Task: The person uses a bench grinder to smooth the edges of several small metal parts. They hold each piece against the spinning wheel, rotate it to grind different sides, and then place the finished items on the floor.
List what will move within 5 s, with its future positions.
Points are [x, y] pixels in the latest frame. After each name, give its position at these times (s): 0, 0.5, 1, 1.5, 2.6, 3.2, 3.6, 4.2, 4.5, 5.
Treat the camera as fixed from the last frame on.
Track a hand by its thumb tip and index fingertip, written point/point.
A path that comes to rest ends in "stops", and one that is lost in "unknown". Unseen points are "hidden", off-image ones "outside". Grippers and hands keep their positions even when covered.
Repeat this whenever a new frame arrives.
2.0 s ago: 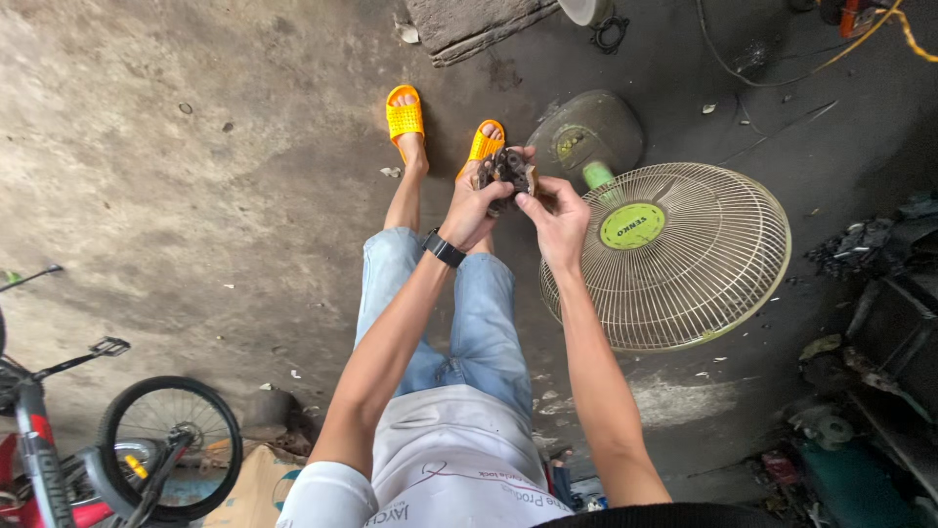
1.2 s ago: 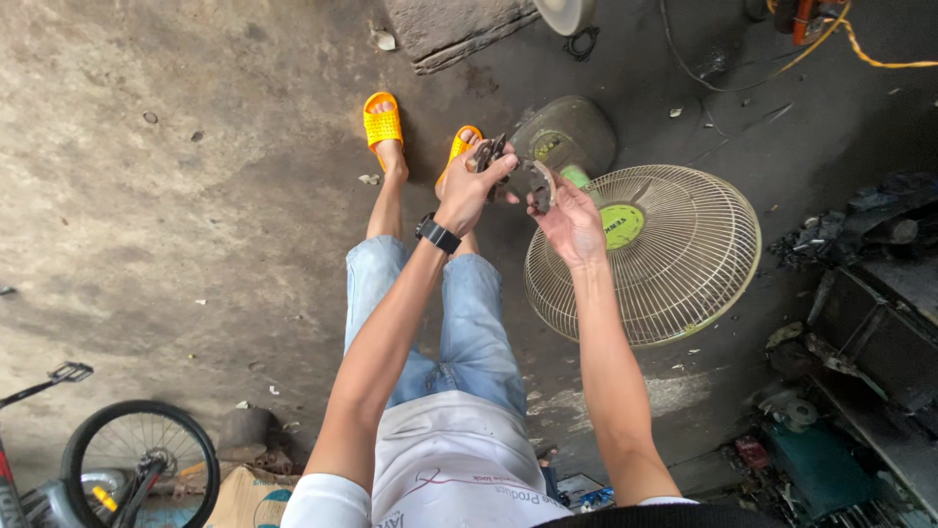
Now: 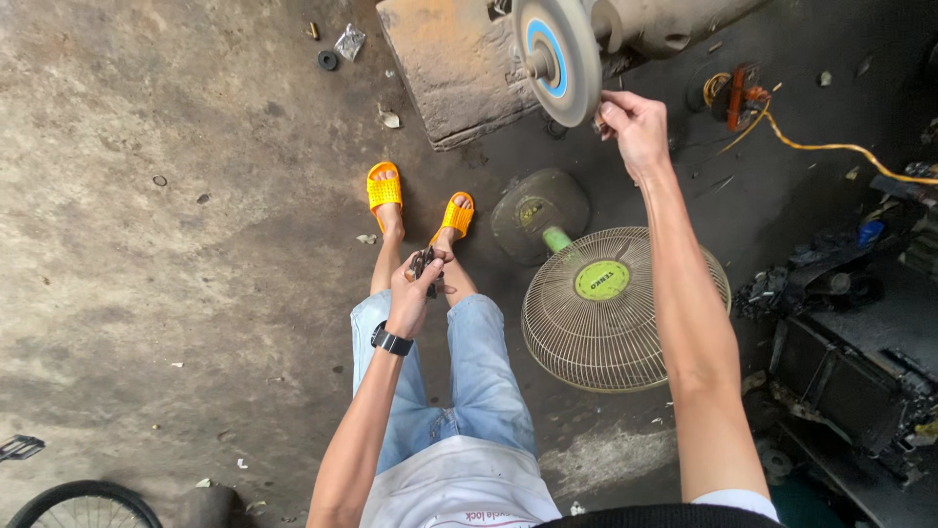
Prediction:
bunch of curved metal clutch shoes: [425, 267] [423, 274] [421, 276] [398, 287] [406, 288] [386, 293] [400, 294] [393, 295] [407, 292] [528, 265]
curved metal clutch shoe with brown lining: [602, 119] [612, 117] [601, 111] [613, 115] [631, 137] [614, 111] [625, 136] [609, 121] [609, 134] [544, 243]
left hand: [441, 261]/[443, 255] [435, 268]/[439, 265] [435, 269]/[437, 263] [412, 278]/[417, 270] [421, 279]/[426, 272] [396, 284]/[399, 276] [411, 285]/[415, 277] [405, 286]/[408, 278] [420, 285]/[421, 278] [529, 265]/[542, 246]
right hand: [601, 106]/[592, 98] [614, 109]/[606, 95] [600, 101]/[586, 92] [612, 102]/[604, 88] [646, 131]/[637, 119] [616, 98]/[606, 85] [641, 129]/[630, 118] [615, 114]/[604, 101] [617, 130]/[607, 114] [555, 249]/[554, 232]

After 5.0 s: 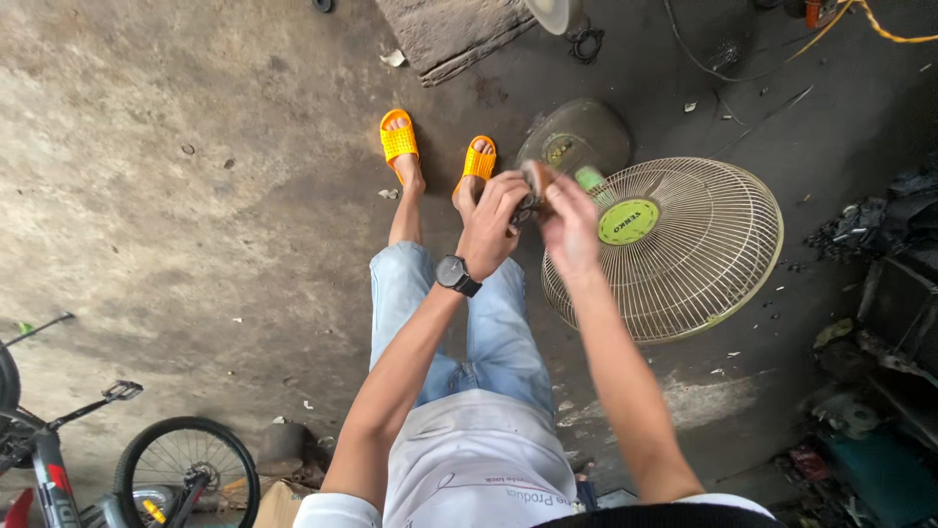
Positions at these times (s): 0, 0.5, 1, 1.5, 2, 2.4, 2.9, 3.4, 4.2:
bunch of curved metal clutch shoes: [517, 210] [469, 193] [489, 160] [460, 191] [430, 203] [432, 196] [499, 168] [457, 194] [512, 165]
curved metal clutch shoe with brown lining: hidden [513, 191] [529, 172] [605, 78] [591, 21] [604, 32] [599, 143] [591, 29] [539, 156]
left hand: [520, 210]/[530, 186] [493, 195]/[491, 187] [513, 169]/[512, 158] [471, 184]/[482, 176] [438, 198]/[448, 186] [445, 188]/[443, 180] [516, 177]/[514, 148] [470, 198]/[465, 173] [544, 181]/[534, 144]
right hand: [546, 189]/[547, 169] [547, 173]/[522, 169] [548, 172]/[534, 174] [613, 80]/[616, 60] outside [609, 21]/[597, 3] [623, 139]/[604, 121] [586, 12]/outside [538, 182]/[546, 157]

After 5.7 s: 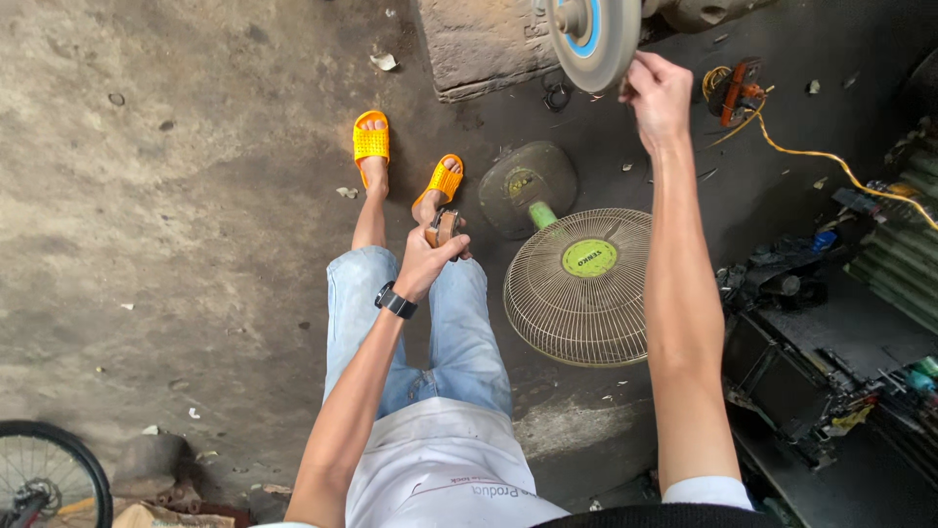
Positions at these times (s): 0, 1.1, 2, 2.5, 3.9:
bunch of curved metal clutch shoes: [444, 229] [435, 221] [528, 244] [555, 238] [483, 210]
curved metal clutch shoe with brown lining: [627, 81] [631, 87] [573, 196] [553, 208] [625, 89]
left hand: [468, 237]/[463, 226] [457, 229]/[451, 212] [544, 245]/[539, 234] [564, 238]/[564, 222] [508, 219]/[494, 202]
right hand: [627, 72]/[617, 53] [640, 75]/[629, 58] [583, 196]/[583, 178] [556, 219]/[557, 211] [624, 78]/[614, 68]

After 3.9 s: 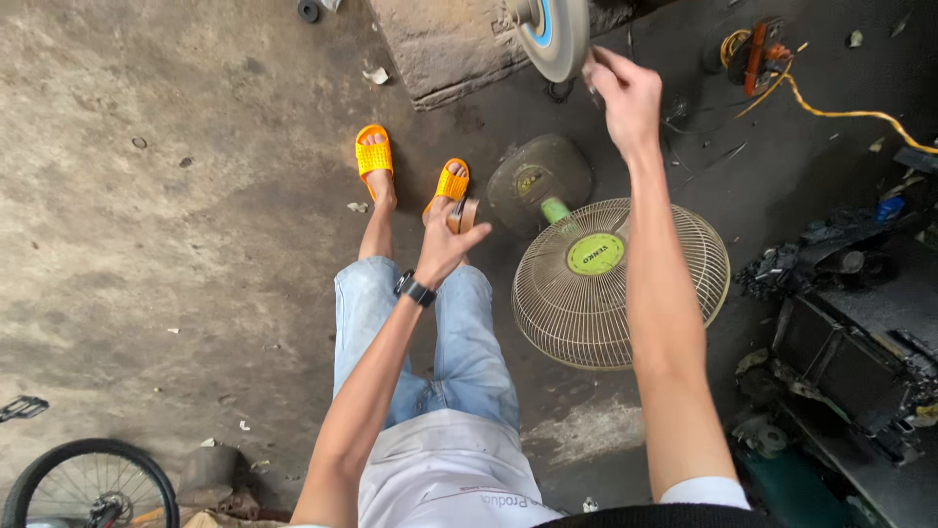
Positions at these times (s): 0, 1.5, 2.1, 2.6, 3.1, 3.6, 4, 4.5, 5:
bunch of curved metal clutch shoes: [463, 217] [448, 232] [437, 228] [422, 236] [433, 233] stops
curved metal clutch shoe with brown lining: [592, 76] [611, 122] [589, 71] [601, 77] [607, 87] [604, 81] [608, 103] [596, 78] [607, 119]
left hand: [489, 225]/[475, 208] [439, 228]/[466, 223] [441, 233]/[454, 224] [426, 236]/[445, 228] [438, 234]/[456, 225] [432, 239]/[447, 230] [443, 238]/[459, 231] [432, 237]/[442, 225] [440, 237]/[449, 223]
right hand: [589, 65]/[579, 55] [626, 116]/[612, 102] [585, 55]/[587, 78] [598, 58]/[594, 41] [617, 80]/[608, 64] [610, 69]/[600, 53] [625, 94]/[605, 81] [596, 63]/[593, 43] [624, 115]/[608, 95]

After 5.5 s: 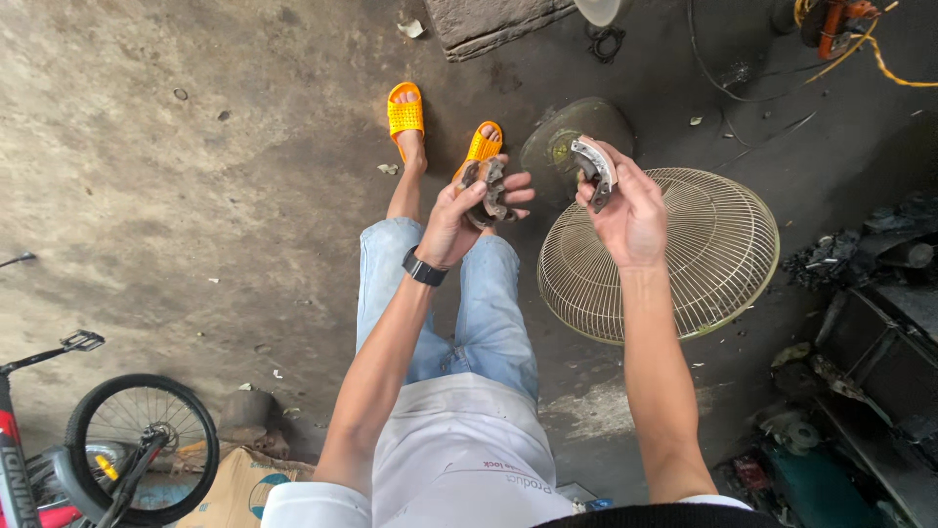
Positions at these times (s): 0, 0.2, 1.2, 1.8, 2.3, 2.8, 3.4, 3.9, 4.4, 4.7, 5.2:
bunch of curved metal clutch shoes: [485, 189] [495, 194] [476, 179] [510, 176] [458, 186] [432, 178] [432, 175] [462, 182] [449, 178] [460, 172] [579, 194]
curved metal clutch shoe with brown lining: [594, 169] [585, 176] [561, 204] [568, 209] [643, 17] [652, 14] [660, 16] [660, 32] [656, 24] [659, 35] [595, 150]
left hand: [485, 185]/[506, 158] [475, 185]/[516, 161] [502, 183]/[492, 165] [538, 187]/[522, 171] [482, 186]/[473, 161] [453, 177]/[444, 162] [454, 176]/[446, 170] [488, 190]/[474, 166] [475, 182]/[457, 178] [493, 181]/[472, 168] [573, 191]/[591, 173]
right hand: [621, 167]/[600, 141] [608, 178]/[592, 153] [564, 220]/[575, 195] [585, 206]/[574, 191] outside outside outside [671, 21]/outside [661, 5]/outside [674, 18]/[662, 7] [615, 155]/[605, 126]

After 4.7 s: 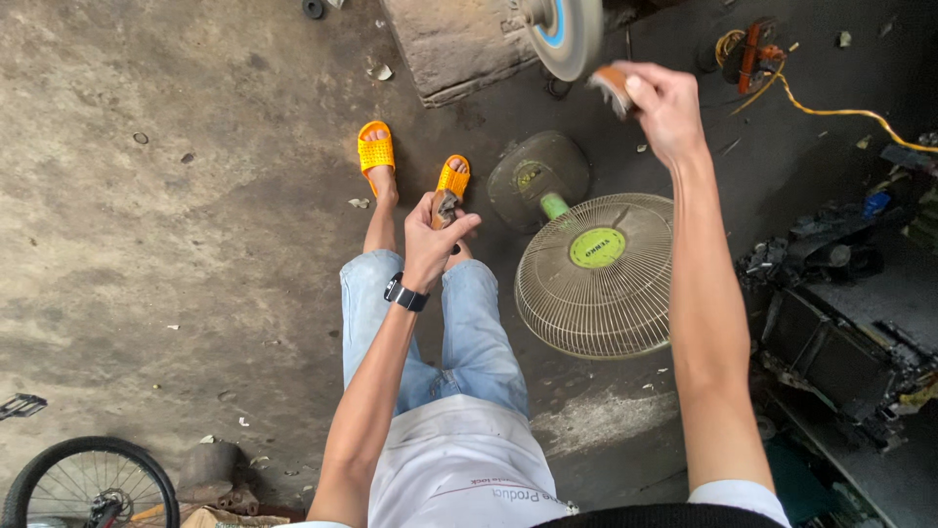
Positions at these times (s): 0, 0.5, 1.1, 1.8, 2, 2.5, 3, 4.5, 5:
bunch of curved metal clutch shoes: [446, 211] [555, 227] [455, 225] [494, 234] [542, 225] [499, 192] [492, 190] [456, 214] [448, 215]
curved metal clutch shoe with brown lining: [613, 89] [567, 187] [603, 72] [601, 146] [556, 179] [540, 207] [584, 163] [611, 76] [605, 74]
left hand: [477, 218]/[457, 207] [549, 224]/[565, 208] [482, 223]/[460, 212] [526, 227]/[503, 218] [536, 220]/[549, 207] [521, 200]/[511, 188] [525, 193]/[511, 184] [480, 216]/[470, 208] [470, 218]/[462, 203]
right hand: [625, 77]/[613, 66] [584, 191]/[573, 166] [605, 57]/[590, 42] [620, 142]/[611, 119] [575, 183]/[567, 159] [568, 190]/[547, 189] [599, 165]/[593, 150] [616, 65]/[609, 46] [604, 54]/[593, 38]

